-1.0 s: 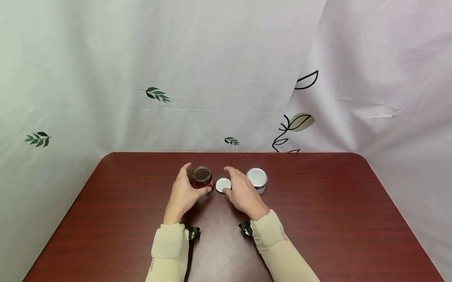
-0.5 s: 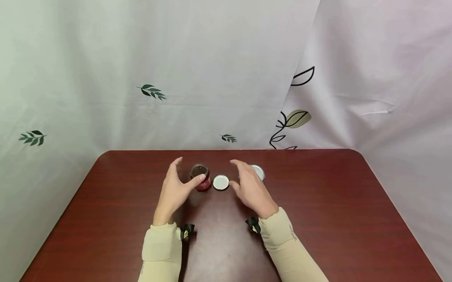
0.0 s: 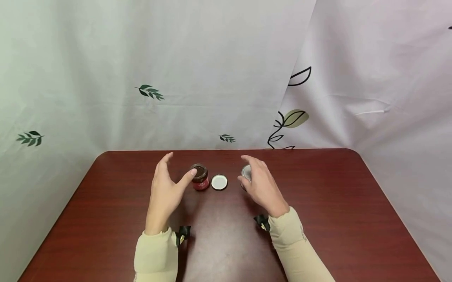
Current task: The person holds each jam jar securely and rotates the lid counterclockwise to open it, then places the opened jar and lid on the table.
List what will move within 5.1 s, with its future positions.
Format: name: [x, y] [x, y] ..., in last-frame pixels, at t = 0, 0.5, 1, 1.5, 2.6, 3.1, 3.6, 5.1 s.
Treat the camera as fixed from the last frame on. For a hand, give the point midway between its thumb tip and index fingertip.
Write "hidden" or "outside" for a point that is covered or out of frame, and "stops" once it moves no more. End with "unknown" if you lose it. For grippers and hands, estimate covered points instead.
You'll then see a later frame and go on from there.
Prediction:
left hand: [178, 161] [190, 161] [208, 163] [220, 169] [233, 174] [238, 177] [241, 177] [245, 181]
right hand: [238, 168] [244, 166] [247, 165] [248, 165] [248, 166] [248, 167] [246, 169] [246, 174]

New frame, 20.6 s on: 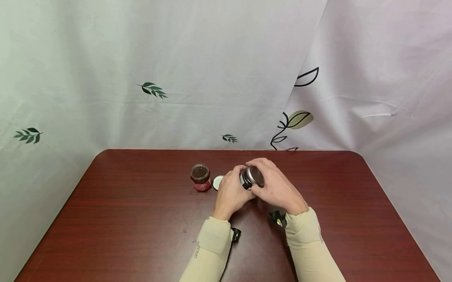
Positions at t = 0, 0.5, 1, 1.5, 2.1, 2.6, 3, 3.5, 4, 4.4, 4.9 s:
silver metal jar lid: [256, 175] [256, 175] [257, 174] [257, 173] [259, 172] [260, 172] [262, 171] [263, 169] [264, 169] stops
right hand: [249, 176] [249, 175] [249, 174] [250, 173] [251, 171] [252, 171] [253, 170] [255, 168] [256, 167] [256, 167] [261, 169]

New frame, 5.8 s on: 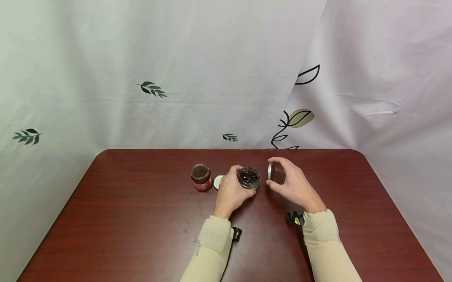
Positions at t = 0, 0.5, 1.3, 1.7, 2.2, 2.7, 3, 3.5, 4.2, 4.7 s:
silver metal jar lid: [270, 172] [270, 173] [270, 175] [269, 175] [268, 178] [265, 181] stops
right hand: [266, 172] [266, 173] [266, 176] [265, 177] [264, 178] [262, 181] [263, 182] [266, 183] stops

